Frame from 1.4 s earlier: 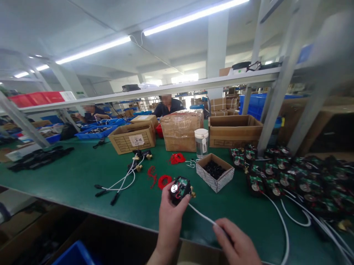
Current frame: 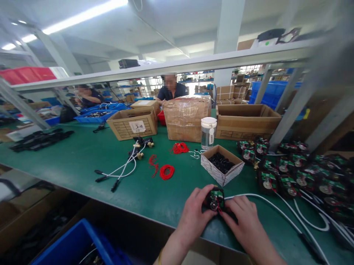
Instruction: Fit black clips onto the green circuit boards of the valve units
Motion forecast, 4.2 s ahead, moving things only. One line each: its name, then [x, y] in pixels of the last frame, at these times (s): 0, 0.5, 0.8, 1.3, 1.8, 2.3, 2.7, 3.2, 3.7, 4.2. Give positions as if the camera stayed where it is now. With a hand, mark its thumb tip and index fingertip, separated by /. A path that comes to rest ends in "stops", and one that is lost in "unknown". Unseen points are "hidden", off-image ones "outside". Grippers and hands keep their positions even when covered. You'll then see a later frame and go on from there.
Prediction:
thin red rubber ring: hidden hidden hidden hidden [165, 170] [169, 200] [189, 200] [172, 174] [191, 184] [211, 200]
left hand: [211, 211]/[214, 186] [171, 173]/[174, 173] [171, 168]/[174, 168] [169, 168]/[173, 169] [163, 168]/[165, 169] [167, 193]/[168, 197] [188, 192]/[189, 194] [172, 171]/[172, 172] [188, 188]/[195, 182] [209, 210]/[215, 197]
right hand: [221, 209]/[223, 210] [230, 207]/[228, 202] [230, 207]/[227, 202] [230, 207]/[226, 203] [230, 207]/[226, 204] [226, 211]/[221, 206] [194, 219]/[188, 197] [178, 196]/[176, 183] [198, 196]/[193, 183] [213, 199]/[214, 204]

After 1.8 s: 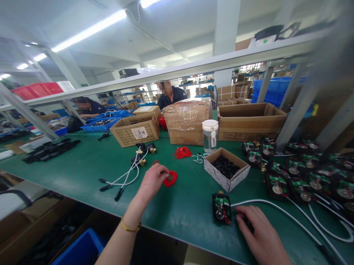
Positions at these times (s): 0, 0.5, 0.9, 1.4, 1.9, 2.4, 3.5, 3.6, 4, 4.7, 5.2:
thin red rubber ring: [168, 176] [172, 210] [192, 210] [173, 183] [194, 193] [216, 211] [224, 207] [224, 205] [222, 198] [221, 195] [222, 195]
left hand: [166, 175]/[168, 175] [170, 202]/[171, 206] [191, 201]/[192, 204] [173, 179]/[173, 180] [191, 198]/[197, 191] [214, 222]/[220, 207] [215, 207]/[220, 211] [215, 205]/[219, 209] [214, 198]/[219, 202] [213, 196]/[219, 198] [213, 195]/[218, 196]
right hand: [238, 216]/[233, 212] [233, 221]/[228, 215] [199, 230]/[193, 206] [182, 204]/[179, 191] [201, 206]/[196, 191] [217, 210]/[219, 215] [232, 209]/[232, 214] [232, 206]/[232, 212] [230, 199]/[229, 204] [230, 199]/[229, 203] [227, 198]/[227, 197]

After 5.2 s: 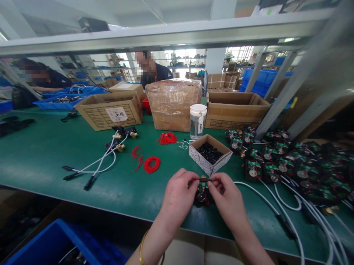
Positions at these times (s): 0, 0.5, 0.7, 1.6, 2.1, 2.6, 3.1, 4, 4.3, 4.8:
left hand: [195, 181]/[201, 182] [196, 181]/[200, 181] [196, 180]/[200, 181] [197, 180]/[199, 181] [195, 183]/[199, 180] [194, 199]/[199, 179] [196, 203]/[198, 179] stops
right hand: [209, 183]/[209, 182] [209, 180]/[209, 182] [210, 178]/[209, 182] [208, 181]/[208, 183] [211, 185]/[209, 181] [211, 200]/[209, 181] [210, 205]/[209, 180] [207, 202]/[208, 181] [211, 197]/[208, 182] [209, 201]/[207, 182]

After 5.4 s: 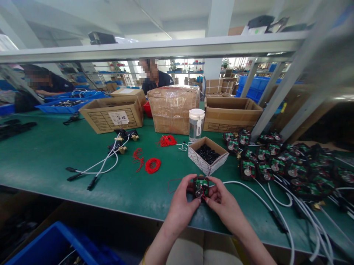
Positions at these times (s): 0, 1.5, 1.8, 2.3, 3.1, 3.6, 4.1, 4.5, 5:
black valve unit with green circuit board and white cable: [201, 188] [200, 189] [201, 189] [201, 189] [200, 188] [200, 187] [200, 189] [226, 183] [234, 167]
small black clip: hidden [206, 148] [219, 180] [221, 191] [204, 189] [204, 190] hidden hidden hidden
left hand: [197, 201]/[197, 177] [196, 200]/[196, 178] [196, 201]/[196, 178] [197, 201]/[196, 177] [200, 193]/[200, 179] [201, 194]/[201, 180] [198, 200]/[199, 179] [226, 188]/[225, 171] [230, 176]/[231, 159]
right hand: [208, 199]/[206, 180] [207, 149]/[211, 152] [222, 176]/[218, 179] [224, 189]/[218, 188] [206, 191]/[205, 193] [206, 190]/[207, 193] [232, 192]/[226, 189] [246, 202]/[242, 202] [244, 190]/[240, 182]

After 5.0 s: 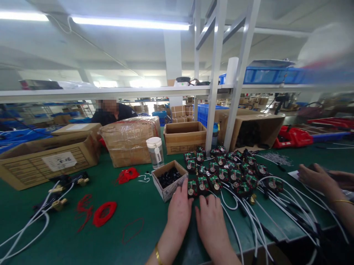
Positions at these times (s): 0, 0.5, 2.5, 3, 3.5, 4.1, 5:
black valve unit with green circuit board and white cable: [192, 187] [188, 178] stops
black valve unit with green circuit board and white cable: [62, 182] [62, 182] [2, 180] outside [127, 216] [161, 229] [153, 231]
left hand: [188, 198]/[187, 180] [156, 190]/[160, 190] outside outside [129, 230]/[120, 235] [161, 257]/[163, 257] [117, 242]/[122, 241]
right hand: [202, 208]/[197, 201] [183, 196]/[184, 186] unknown

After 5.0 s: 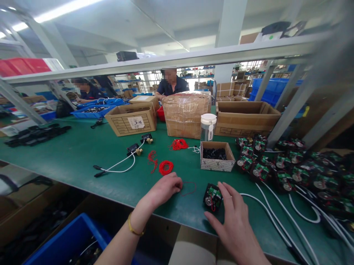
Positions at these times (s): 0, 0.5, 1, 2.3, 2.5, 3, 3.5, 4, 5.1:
thin red rubber ring: [189, 188] [189, 188] [187, 188] [185, 204] [185, 204] [177, 207] [184, 210] [212, 202] [221, 224]
left hand: [177, 190]/[181, 191] [171, 196]/[174, 200] [183, 197]/[183, 197] [164, 199]/[174, 197] [167, 208]/[176, 201] [167, 209]/[176, 200] [177, 210]/[187, 197] [211, 200]/[215, 201] [214, 221]/[219, 225]
right hand: [214, 206]/[219, 186] [214, 203]/[206, 180] [220, 203]/[222, 182] [196, 222]/[188, 216] [195, 223]/[188, 217] [185, 209]/[178, 210] [190, 208]/[189, 217] [214, 195]/[220, 205] [229, 220]/[226, 225]

